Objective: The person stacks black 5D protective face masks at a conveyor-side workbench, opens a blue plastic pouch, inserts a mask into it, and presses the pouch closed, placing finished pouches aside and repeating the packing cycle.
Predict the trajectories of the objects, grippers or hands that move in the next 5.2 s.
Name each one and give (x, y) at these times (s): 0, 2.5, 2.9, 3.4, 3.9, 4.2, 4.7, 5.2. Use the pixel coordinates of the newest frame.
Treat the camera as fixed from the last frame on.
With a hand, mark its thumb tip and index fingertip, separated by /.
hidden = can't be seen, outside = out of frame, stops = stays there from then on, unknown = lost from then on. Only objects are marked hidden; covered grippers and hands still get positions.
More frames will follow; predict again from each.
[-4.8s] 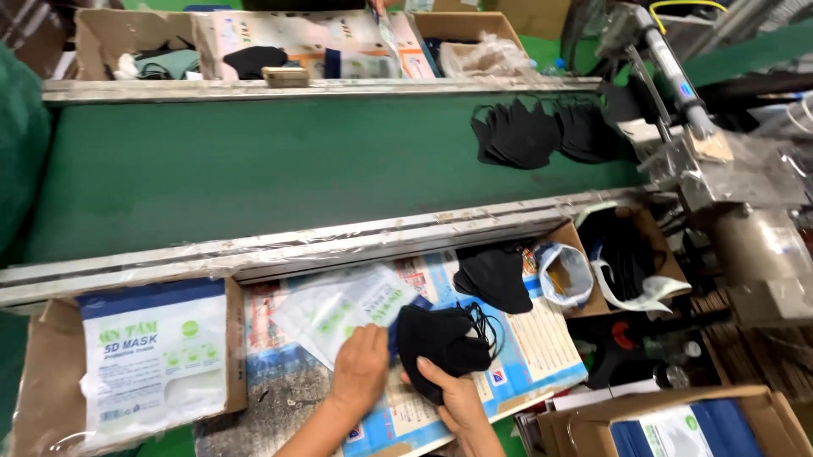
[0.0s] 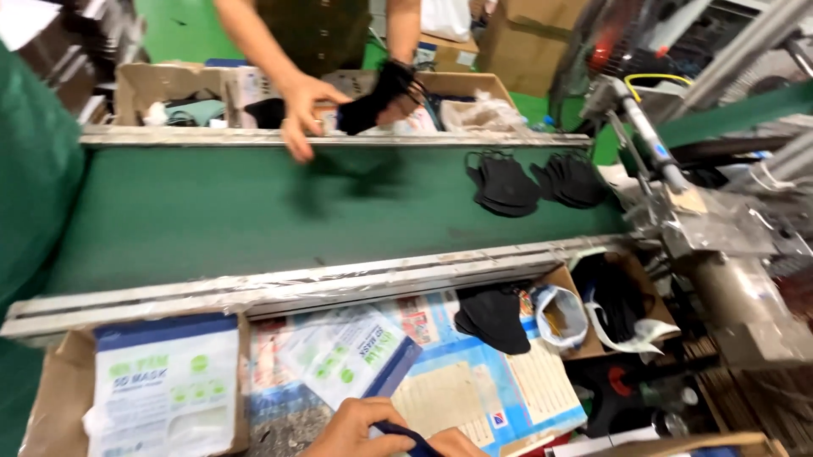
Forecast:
stack of black masks: (504, 185) (504, 185) (504, 185) (412, 196) (401, 393) (403, 438) (415, 456) (447, 445)
blue and white mask pouch: (404, 441) (298, 317) hidden hidden hidden hidden hidden hidden
left hand: (405, 449)/(402, 437) (328, 381)/(331, 378) (190, 327)/(190, 315) (297, 421)/(289, 399) (386, 417)/(376, 392) outside/(385, 425) outside (400, 438)/(405, 409)

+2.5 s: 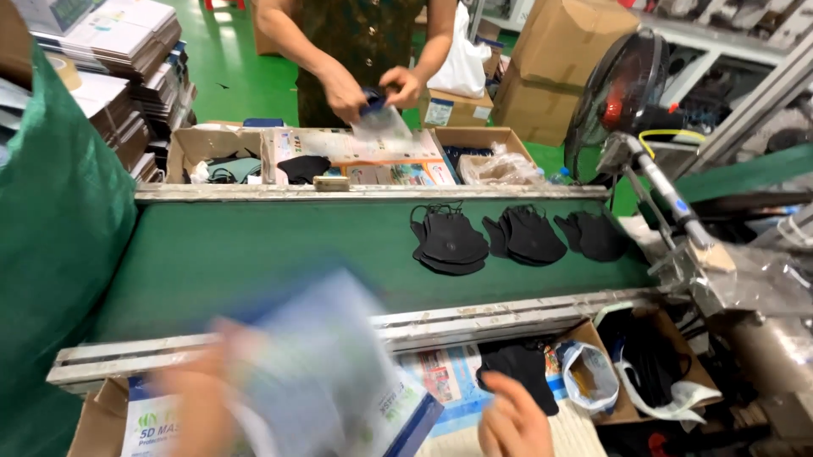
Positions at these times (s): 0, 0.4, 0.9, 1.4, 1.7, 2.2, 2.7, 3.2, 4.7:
stack of black masks: (451, 241) (451, 241) (428, 249) outside outside outside outside outside hidden
blue and white mask pouch: (404, 409) (404, 409) (404, 409) (404, 409) (404, 409) (404, 409) (404, 409) (384, 425) outside
left hand: (339, 439)/(343, 435) (206, 380)/(207, 366) outside/(298, 455) outside/(388, 454) outside outside outside outside outside

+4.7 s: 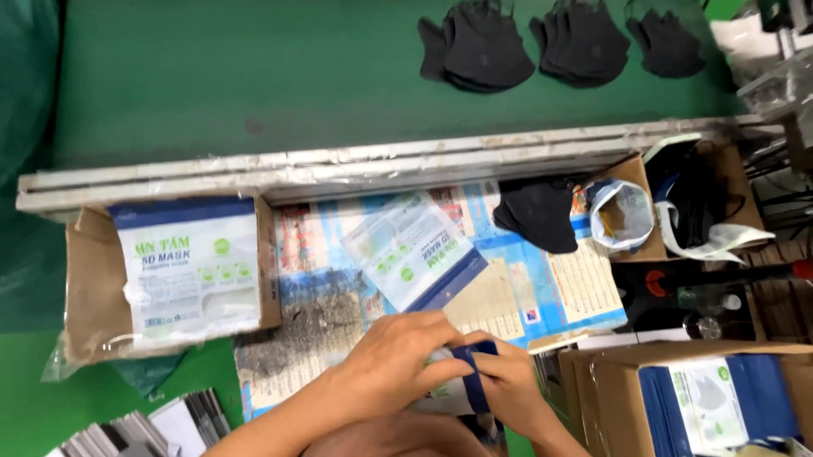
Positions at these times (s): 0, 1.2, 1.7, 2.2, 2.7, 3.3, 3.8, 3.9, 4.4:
stack of black masks: (480, 49) (480, 49) (480, 49) (483, 13) (413, 258) (429, 333) (422, 364) (413, 387) (516, 311)
blue and white mask pouch: (451, 378) (428, 373) (232, 185) hidden hidden hidden hidden hidden hidden
left hand: (463, 367)/(457, 333) (443, 355)/(435, 344) (256, 245)/(241, 224) (217, 272)/(218, 270) (401, 263)/(400, 251) (348, 327)/(389, 305) (407, 364)/(415, 346) (405, 382)/(415, 353) (439, 330)/(446, 300)
right hand: (465, 367)/(462, 357) (476, 373)/(476, 368) (447, 245)/(448, 233) (448, 57)/(470, 15) (447, 274)/(444, 225) (472, 374)/(456, 336) (428, 355)/(424, 321) (430, 365)/(425, 331) (490, 330)/(484, 312)

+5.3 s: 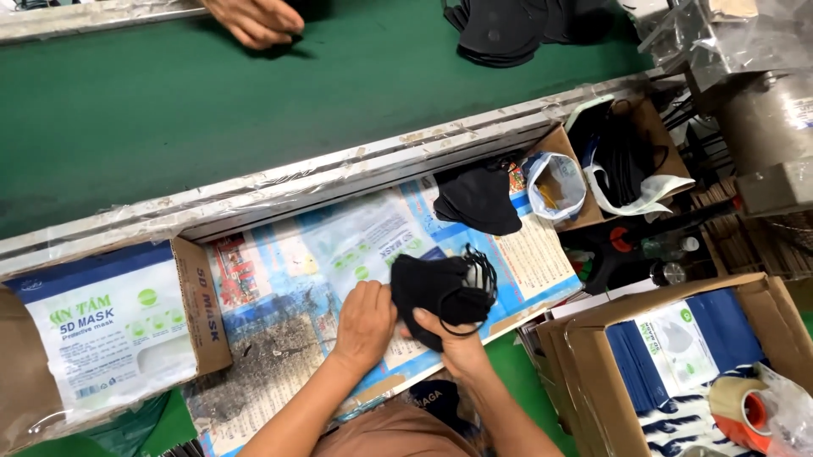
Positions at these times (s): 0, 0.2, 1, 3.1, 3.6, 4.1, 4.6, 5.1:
stack of black masks: (499, 30) (499, 30) (499, 30) (499, 30) (499, 30) (370, 31) (343, 283) (359, 305)
blue and white mask pouch: (371, 251) (379, 250) (382, 333) (303, 286) hidden hidden hidden hidden
left hand: (388, 305)/(386, 299) (369, 284)/(370, 276) (425, 379)/(424, 347) (268, 212)/(267, 220) (114, 247)/(108, 241) (285, 271)/(253, 238) (345, 301)/(337, 271) (353, 342)/(359, 304)
right hand: (417, 311)/(417, 291) (412, 321)/(410, 308) (416, 356)/(415, 344) unknown

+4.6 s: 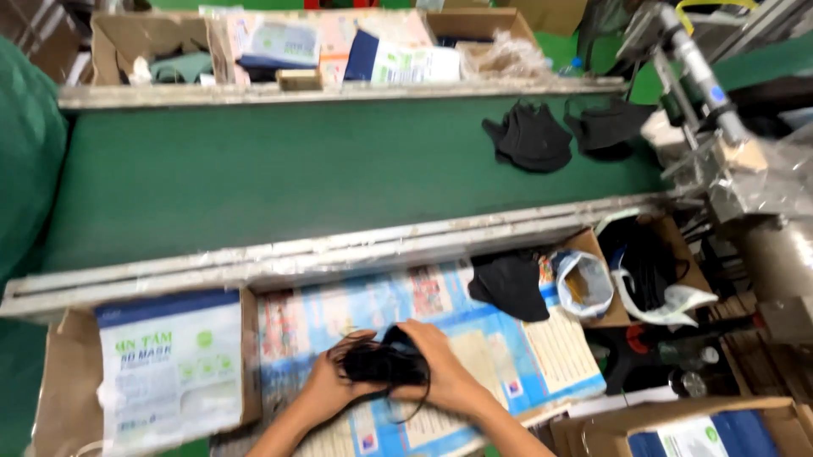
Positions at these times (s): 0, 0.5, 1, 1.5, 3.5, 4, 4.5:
stack of black masks: (384, 363) (396, 386) (407, 412) (412, 375) hidden hidden (388, 285)
blue and white mask pouch: (400, 61) hidden hidden hidden (389, 74) (382, 44) outside
left hand: (382, 380)/(376, 349) (389, 425)/(394, 385) (390, 426)/(392, 391) (385, 414)/(398, 382) (415, 99)/(403, 88) (377, 57)/(372, 53) outside
right hand: (403, 393)/(407, 325) (414, 414)/(416, 368) (414, 418)/(419, 391) (426, 405)/(419, 375) unknown

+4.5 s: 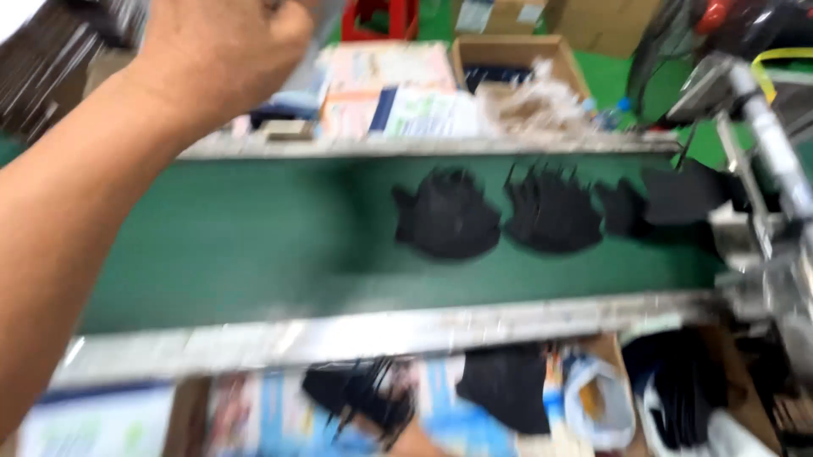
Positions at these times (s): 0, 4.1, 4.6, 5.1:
stack of black masks: (361, 394) hidden outside outside
left hand: (295, 31)/(283, 17) outside outside outside
right hand: (396, 439)/(394, 410) outside outside outside

